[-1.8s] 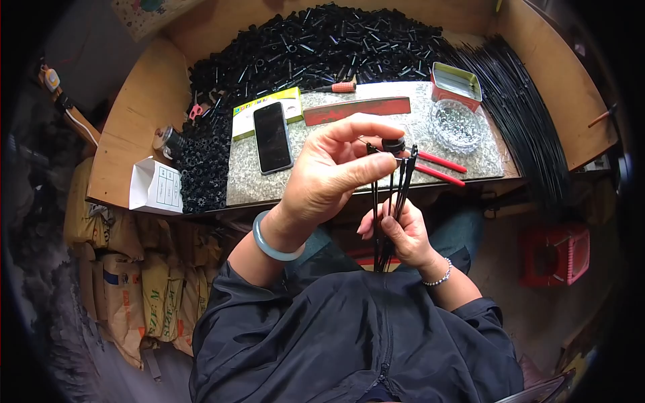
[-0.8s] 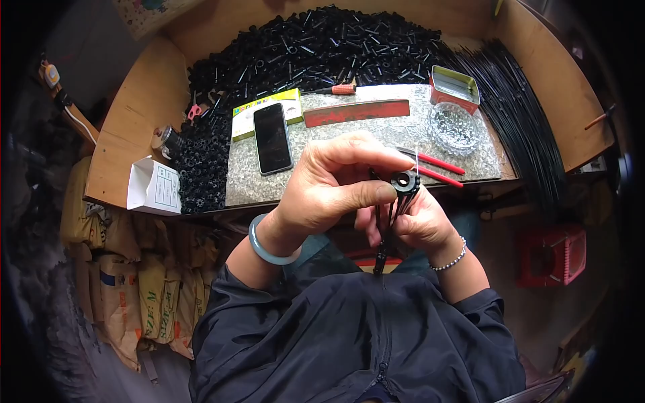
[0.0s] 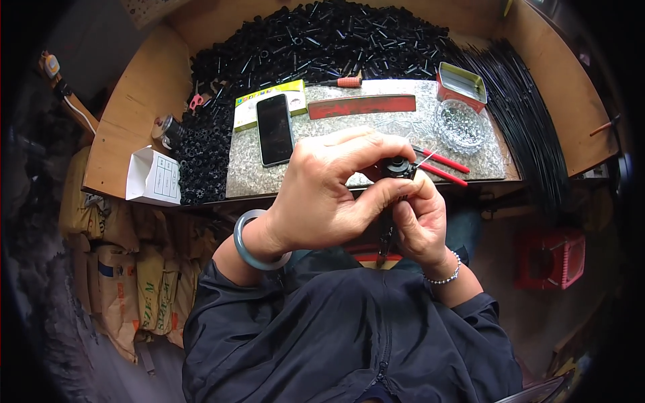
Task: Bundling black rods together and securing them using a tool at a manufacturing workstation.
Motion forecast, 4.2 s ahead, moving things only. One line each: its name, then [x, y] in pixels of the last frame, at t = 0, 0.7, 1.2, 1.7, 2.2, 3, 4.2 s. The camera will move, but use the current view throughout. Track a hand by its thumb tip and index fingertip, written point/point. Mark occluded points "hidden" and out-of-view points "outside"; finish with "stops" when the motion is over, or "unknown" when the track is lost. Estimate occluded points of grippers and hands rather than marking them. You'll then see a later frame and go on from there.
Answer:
black rod bundle with plastic hub: [393, 199] [391, 207] [376, 168] [362, 202] [330, 177] [336, 168] [354, 187]
red-handled pincers: [435, 164] [435, 164] [435, 164] [435, 164] [416, 156] [409, 182] [403, 220]
left hand: [395, 182]/[407, 154] [400, 182]/[422, 141] [399, 164]/[402, 110] [385, 180]/[394, 172] [349, 153]/[367, 149] [353, 148]/[367, 144] [375, 171]/[387, 164]
right hand: [389, 203]/[398, 197] [380, 208]/[374, 206] [367, 195]/[364, 180] [383, 203]/[387, 180] [437, 171]/[443, 164] [440, 208]/[453, 196] [423, 261]/[411, 217]

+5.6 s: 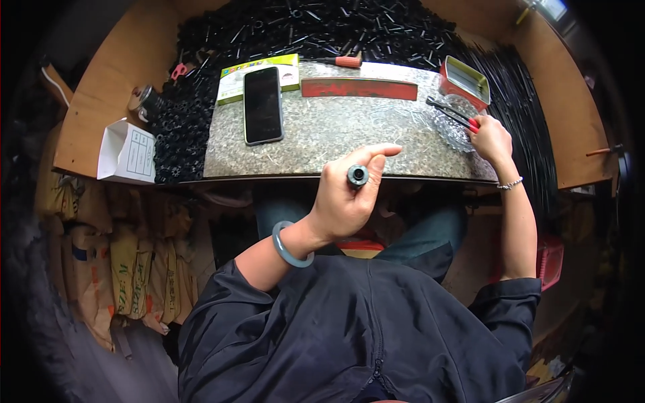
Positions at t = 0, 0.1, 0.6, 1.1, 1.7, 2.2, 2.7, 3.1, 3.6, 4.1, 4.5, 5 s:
black rod bundle with plastic hub: [358, 178] [357, 178] [376, 190] [365, 198] [367, 194] [368, 203] [340, 167] [350, 172] [344, 162] [370, 143] [429, 121] hidden
red-handled pincers: [457, 115] [458, 113] [421, 222] [468, 213] [392, 270] [433, 258] [403, 205] [417, 204] [413, 191] [428, 157] [423, 142] [435, 137]
left hand: [381, 157]/[394, 148] [382, 157]/[395, 148] [401, 172]/[412, 162] [395, 177]/[403, 169] [401, 176]/[407, 165] [411, 197]/[404, 155] [367, 146]/[381, 130] [373, 150]/[387, 137] [375, 141]/[390, 135] [399, 149]/[402, 127] [376, 204]/[369, 174] [243, 288]/[222, 274]
right hand: [467, 128]/[475, 126] [469, 126]/[477, 124] [425, 158]/[433, 153] [405, 173]/[413, 165] [370, 210]/[385, 191] [373, 202]/[390, 183] [421, 240]/[403, 204] [439, 245]/[437, 234] [435, 224]/[450, 226] [437, 176]/[440, 155] [436, 159]/[445, 140] [446, 151]/[451, 135]

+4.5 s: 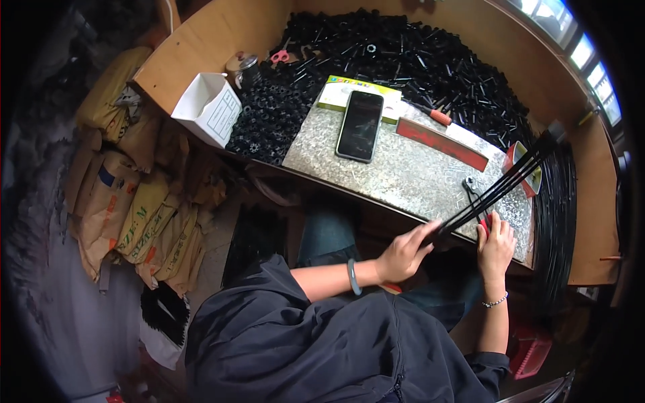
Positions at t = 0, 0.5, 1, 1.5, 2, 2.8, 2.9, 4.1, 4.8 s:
red-handled pincers: [477, 207] [488, 205] [495, 213] [477, 214] stops
bunch of loose black rods: hidden hidden hidden hidden [554, 191] [602, 195] [603, 194] [505, 156] [550, 195]
left hand: [428, 246]/[433, 219] [263, 279]/[249, 258] [293, 244]/[290, 237] [343, 242]/[337, 245] unknown
right hand: [482, 224]/[494, 211] [491, 220]/[499, 208] [492, 228]/[500, 215] [539, 224]/[545, 225] [552, 217]/[553, 224] [602, 227]/[602, 238] [602, 227]/[601, 237] [523, 258]/[513, 240] [532, 282]/[515, 290]

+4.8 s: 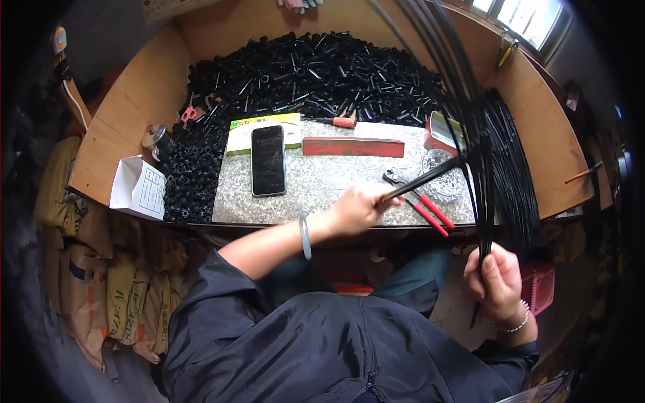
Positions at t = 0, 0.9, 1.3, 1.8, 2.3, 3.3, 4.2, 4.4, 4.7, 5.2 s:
bunch of loose black rods: [474, 161] [360, 224] [361, 222] [362, 220] [363, 218] [361, 222] [362, 222] [362, 222] [363, 222] [356, 214]
left hand: [393, 188]/[398, 180] [359, 243]/[393, 236] [360, 236]/[393, 234] [362, 239]/[394, 233] [360, 239]/[392, 234] [363, 234]/[398, 233] stops
right hand: [477, 256]/[462, 269] [389, 267]/[390, 254] [412, 184]/[413, 178] [353, 164]/[362, 167] [370, 137]/[373, 138] [432, 119]/[433, 117] [375, 138]/[375, 137] [372, 137]/[375, 138] [372, 137]/[377, 138] [369, 139]/[369, 137]

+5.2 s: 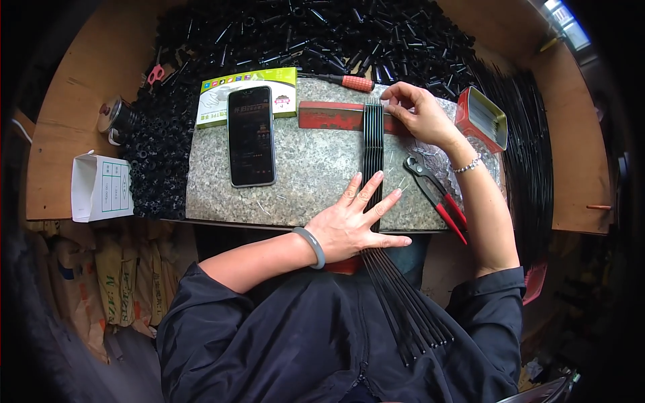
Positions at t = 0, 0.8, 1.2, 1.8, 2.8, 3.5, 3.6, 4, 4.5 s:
bunch of loose black rods: [365, 208] [353, 192] [360, 192] [369, 213] hidden hidden hidden hidden [372, 214]
right hand: [389, 109]/[389, 105] [459, 107]/[458, 103] [463, 102]/[463, 99] [390, 102]/[393, 100] [388, 102]/[389, 102] [387, 100]/[381, 99] stops

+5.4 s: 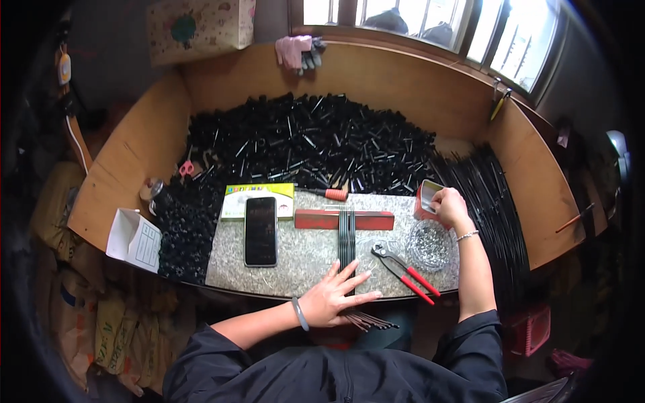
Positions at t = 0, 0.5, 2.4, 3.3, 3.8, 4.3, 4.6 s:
bunch of loose black rods: [348, 277] [377, 270] [359, 270] [364, 272] [352, 270] stops
thin metal wire: hidden hidden [400, 327] [428, 326] [405, 315] [404, 315] [399, 319]
left hand: [353, 318]/[379, 293] [367, 300]/[380, 285] [342, 295]/[357, 281] [389, 315]/[396, 300] [380, 318]/[387, 306] [380, 320]/[387, 306] [389, 327]/[386, 312]
right hand: [433, 204]/[435, 201] [429, 222]/[431, 221] [415, 328]/[421, 326] [434, 332]/[442, 330] [418, 320]/[425, 315] [416, 320]/[423, 315] [409, 322]/[412, 316]

